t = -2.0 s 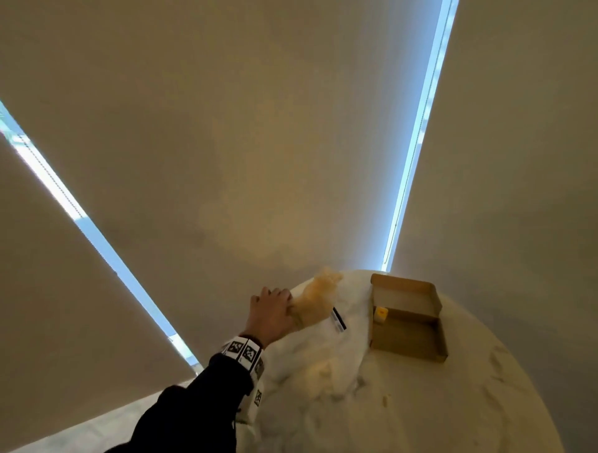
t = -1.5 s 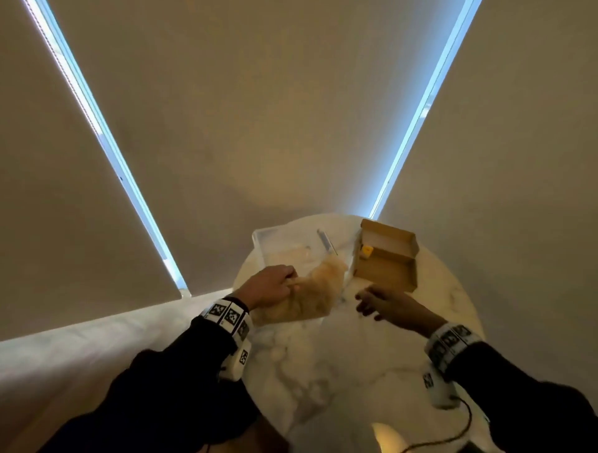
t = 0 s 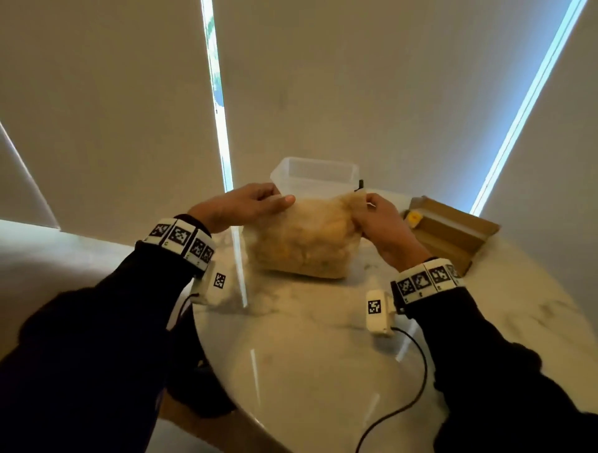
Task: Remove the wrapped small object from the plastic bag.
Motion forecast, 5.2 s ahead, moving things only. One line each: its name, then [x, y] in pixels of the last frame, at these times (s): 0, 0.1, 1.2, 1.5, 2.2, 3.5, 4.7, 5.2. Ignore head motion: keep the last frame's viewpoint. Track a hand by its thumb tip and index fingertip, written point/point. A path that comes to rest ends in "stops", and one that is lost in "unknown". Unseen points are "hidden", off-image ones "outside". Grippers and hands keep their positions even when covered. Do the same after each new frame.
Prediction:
translucent plastic bag of tea bags: [304, 239] [317, 250] [330, 235] [346, 189] [348, 251] [327, 231] [340, 243] [343, 223]
left hand: [293, 197]/[281, 212] [301, 205]/[290, 208] [290, 143]/[286, 138] [285, 125]/[291, 114] [354, 218]/[353, 205] [283, 192]/[281, 186] [334, 230]/[350, 230] [310, 200]/[346, 177]
right hand: [350, 209]/[348, 203] [369, 224]/[362, 212] [422, 150]/[418, 150] [457, 147]/[449, 137] [357, 213]/[358, 207] [396, 221]/[394, 222] [411, 213]/[394, 218] [384, 234]/[392, 199]

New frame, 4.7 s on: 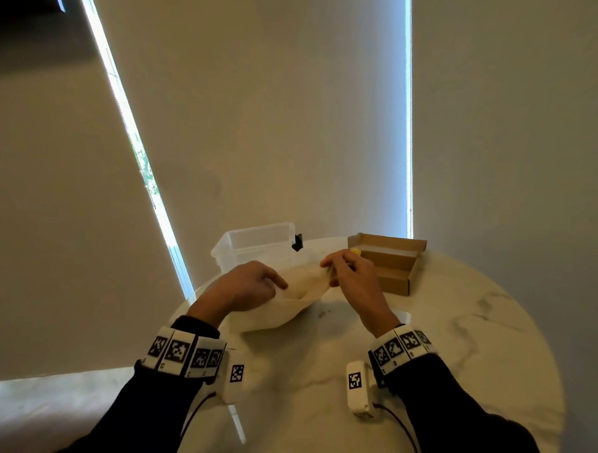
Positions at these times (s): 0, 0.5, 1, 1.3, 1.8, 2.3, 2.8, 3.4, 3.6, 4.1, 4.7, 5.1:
translucent plastic bag of tea bags: [282, 302] [280, 282] [288, 278] [297, 282] [282, 310] [286, 304] [288, 301] [286, 289] [287, 296] [284, 305] [279, 294] [277, 288]
left hand: [272, 291]/[289, 286] [243, 269]/[271, 239] [271, 265]/[267, 240] [273, 267]/[280, 265] [264, 272]/[269, 275] [252, 271]/[263, 272] [267, 276]/[271, 277] [262, 276]/[260, 275] [260, 281]/[263, 279] [255, 280]/[262, 289] [261, 301]/[255, 272] [247, 277]/[266, 278]
right hand: [336, 255]/[322, 264] [321, 281]/[318, 248] [310, 268]/[310, 240] [328, 270]/[315, 257] [298, 273]/[287, 285] [300, 279]/[306, 267] [308, 265]/[307, 269] [323, 267]/[313, 265] [319, 288]/[305, 277] [306, 279]/[305, 288] [310, 291]/[304, 278] [325, 281]/[324, 274]

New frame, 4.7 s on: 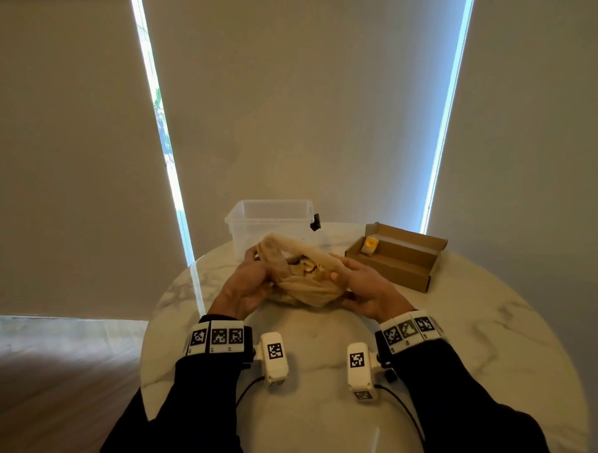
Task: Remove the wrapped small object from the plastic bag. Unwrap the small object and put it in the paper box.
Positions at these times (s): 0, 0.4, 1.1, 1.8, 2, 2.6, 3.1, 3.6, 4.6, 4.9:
translucent plastic bag of tea bags: [302, 273] [302, 267] [306, 276] [295, 280] [296, 279] [301, 282] [294, 276] [259, 262] stops
bunch of beige tea bags: hidden hidden hidden hidden hidden hidden [296, 259] [304, 237] [350, 297] [350, 293]
left hand: [280, 278]/[276, 247] [268, 250]/[289, 255] [272, 256]/[284, 255] [258, 251]/[253, 259] [280, 248]/[281, 239] [301, 275]/[300, 255] [292, 269]/[292, 249] [313, 236]/[310, 220] [349, 255]/[345, 255] [324, 242]/[340, 262]
right hand: [331, 275]/[326, 260] [349, 267]/[348, 259] [340, 264]/[323, 262] [322, 266]/[329, 264] [322, 280]/[322, 263] [315, 281]/[315, 260] [312, 272]/[321, 256] [347, 249]/[342, 248] [356, 277]/[359, 268] [373, 258]/[374, 250]

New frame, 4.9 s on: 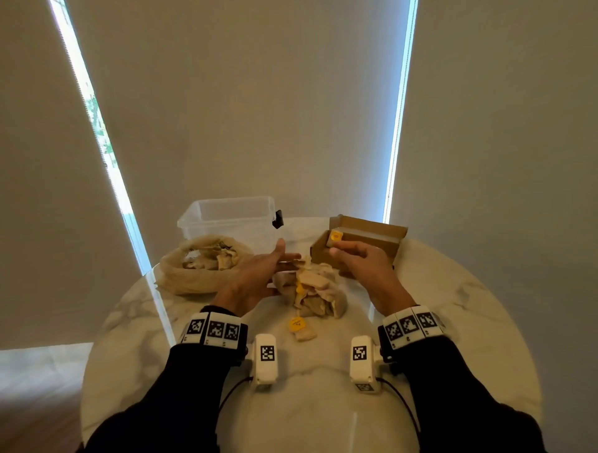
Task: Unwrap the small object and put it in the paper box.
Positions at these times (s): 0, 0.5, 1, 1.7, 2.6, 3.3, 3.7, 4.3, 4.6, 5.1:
tea bag with yellow tag: [300, 289] [302, 283] [303, 278] [314, 277] [312, 251] [310, 262] [322, 245] [323, 257] stops
left hand: [283, 239]/[302, 258] [303, 259]/[305, 264] [278, 238]/[299, 254] [302, 252]/[305, 259] [311, 263]/[311, 256] [306, 266]/[305, 262] [302, 264]/[305, 263] [309, 268]/[311, 253] stops
right hand: [334, 252]/[335, 243] [350, 261]/[349, 259] [318, 257]/[318, 246] [313, 255]/[315, 254] [322, 241]/[318, 235] [311, 258]/[313, 242] [326, 236]/[328, 230] [325, 251]/[331, 248] [327, 247]/[329, 246] [338, 236]/[344, 236]

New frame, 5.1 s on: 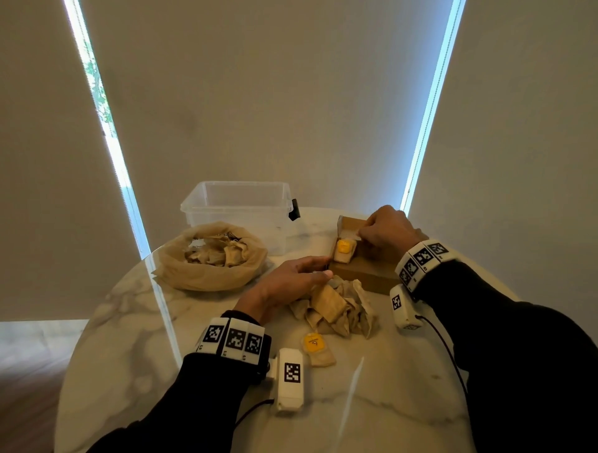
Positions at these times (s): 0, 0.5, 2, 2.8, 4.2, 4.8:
tea bag with yellow tag: [345, 250] [343, 249] hidden hidden [357, 257] [357, 257]
pale plain tea bag: hidden hidden [329, 253] [326, 256] [407, 255] [404, 265]
left hand: [328, 271]/[331, 257] [329, 270]/[331, 256] [320, 251]/[318, 258] [319, 267]/[318, 265] [321, 263]/[324, 262] [322, 264]/[325, 264]
right hand: [360, 233]/[366, 232] [352, 251]/[357, 254] [336, 262]/[344, 248] [332, 265]/[328, 249] [412, 257]/[408, 242] [407, 255]/[412, 249]

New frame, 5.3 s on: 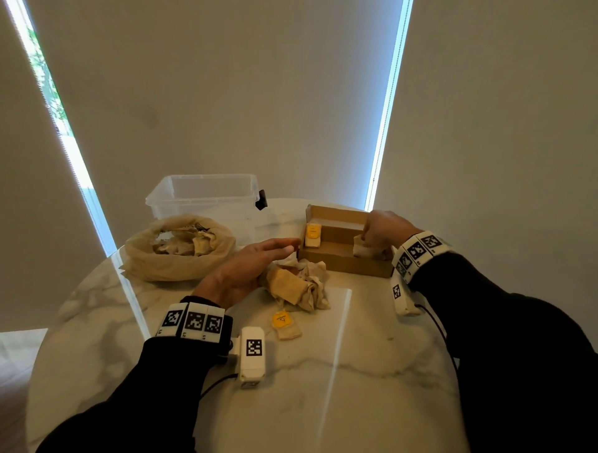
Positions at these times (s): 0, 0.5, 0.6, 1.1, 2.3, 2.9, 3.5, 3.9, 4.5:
tan tea bag: [288, 286] [288, 286] [288, 286] [305, 299] stops
crumpled beige tea bag: hidden hidden hidden hidden [285, 255] [285, 257] [286, 255] [299, 253] [301, 251]
left hand: [291, 249]/[300, 242] [284, 236]/[295, 237] [280, 233]/[292, 240] [265, 224]/[285, 240] [268, 213]/[281, 226] [277, 238]/[278, 223] [273, 245]/[274, 234] [282, 255]/[283, 243] [284, 252]/[285, 237]
right hand: [363, 242]/[369, 239] [331, 234]/[330, 234] [304, 246]/[307, 248] [314, 294]/[309, 288] [296, 248]/[297, 243] [292, 243]/[291, 244] [295, 246]/[294, 243] [301, 238]/[304, 231] [302, 249]/[297, 240]

